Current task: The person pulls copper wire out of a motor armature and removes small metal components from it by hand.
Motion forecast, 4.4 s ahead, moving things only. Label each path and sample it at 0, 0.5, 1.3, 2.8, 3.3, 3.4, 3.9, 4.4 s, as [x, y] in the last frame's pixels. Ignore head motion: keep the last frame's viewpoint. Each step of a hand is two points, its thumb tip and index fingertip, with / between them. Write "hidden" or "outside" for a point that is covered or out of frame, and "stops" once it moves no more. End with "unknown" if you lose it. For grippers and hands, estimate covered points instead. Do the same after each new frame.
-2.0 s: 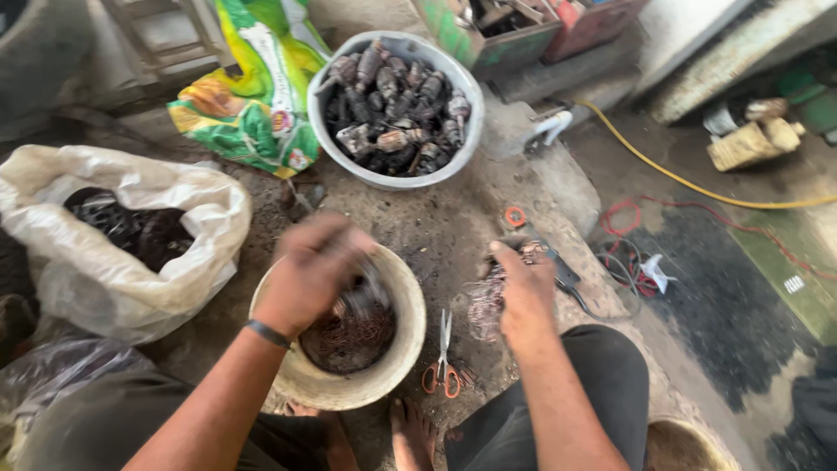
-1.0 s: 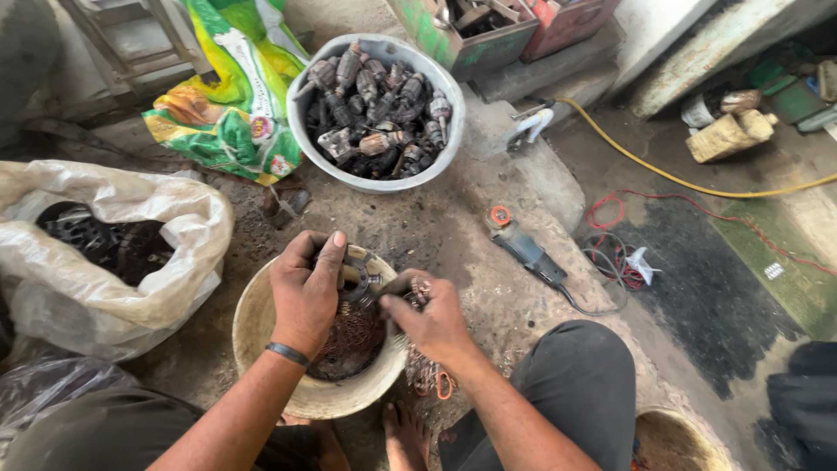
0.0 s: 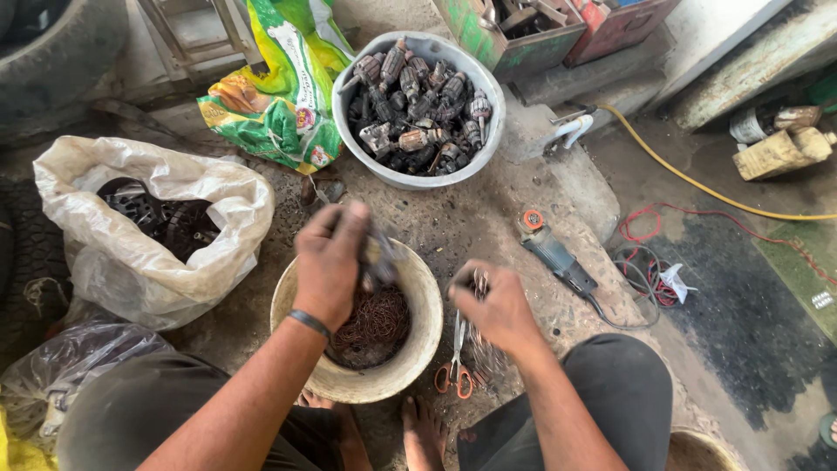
dark spoked metal motor armature: [371, 255] [329, 230] [400, 279] [396, 272] [403, 277] [397, 274] [386, 259] [373, 252]
tangled bundle of copper wire: [481, 324] [498, 320] [458, 332] [518, 284] [463, 333] [467, 324] [469, 329] [497, 315]
left hand: [367, 212]/[370, 227] [325, 192]/[319, 214] [397, 238]/[394, 257] [410, 250]/[389, 258] [399, 237]/[401, 253] [391, 234]/[395, 252] [393, 222]/[385, 233] [385, 227]/[368, 237]
right hand: [455, 290]/[455, 290] [475, 294]/[474, 292] [427, 296]/[430, 287] [531, 246]/[528, 239] [435, 300]/[434, 286] [438, 293]/[437, 285] [443, 305]/[443, 305] [478, 285]/[479, 279]

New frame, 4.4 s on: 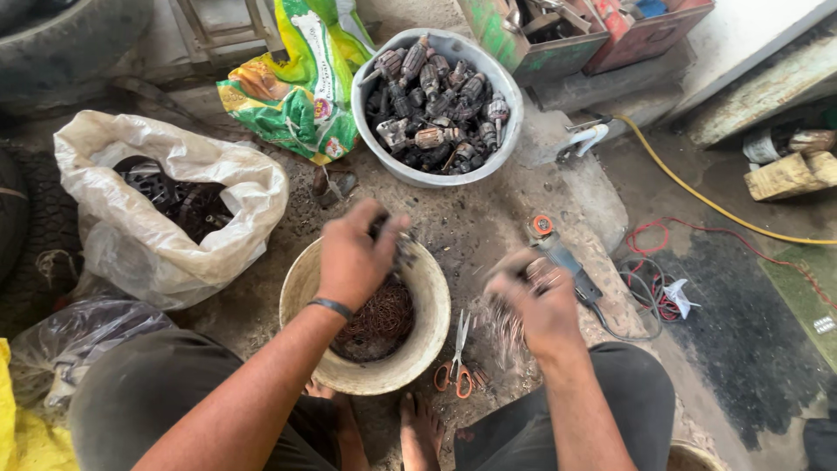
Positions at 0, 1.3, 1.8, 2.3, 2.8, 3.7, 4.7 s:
dark spoked metal motor armature: [390, 243] [400, 247] [404, 257] [383, 252] [406, 265] [391, 245] [384, 251]
tangled bundle of copper wire: [510, 314] [492, 320] [516, 305] [510, 315] [481, 321] [475, 339] [543, 301]
left hand: [404, 219]/[385, 228] [409, 219]/[390, 228] [423, 234]/[400, 233] [374, 205]/[375, 226] [402, 222]/[398, 241] [390, 214]/[384, 230] [387, 217]/[375, 238]
right hand: [492, 283]/[494, 277] [465, 303]/[463, 294] [500, 268]/[504, 262] [501, 274]/[504, 268] [448, 297]/[453, 277] [445, 315]/[448, 316] [522, 266]/[524, 260]

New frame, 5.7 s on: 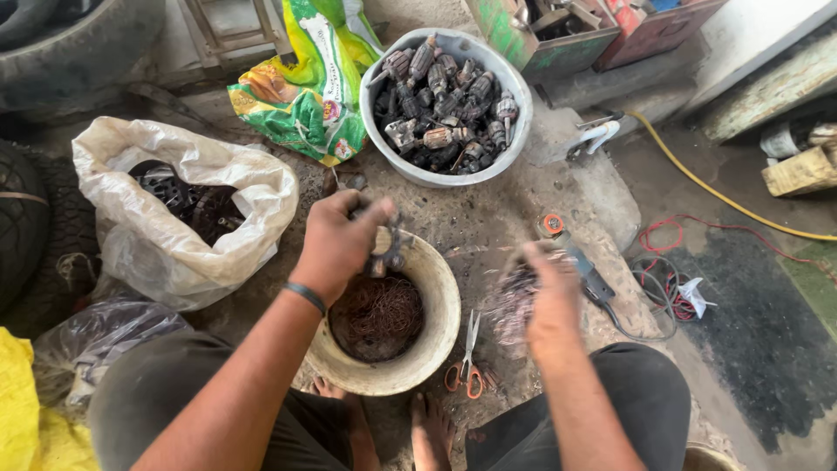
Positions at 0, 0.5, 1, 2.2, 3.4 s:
dark spoked metal motor armature: [381, 243] [355, 208] [393, 252] [406, 257] [397, 247]
tangled bundle of copper wire: [515, 301] [557, 285] [569, 287] [508, 307] [502, 322]
left hand: [390, 203]/[383, 217] [347, 173]/[345, 191] [390, 217]/[380, 237] [401, 223]/[397, 239] [392, 212]/[383, 228]
right hand: [523, 251]/[527, 250] [587, 242]/[586, 243] [583, 240]/[593, 247] [497, 260]/[500, 261] [482, 290]/[485, 284]

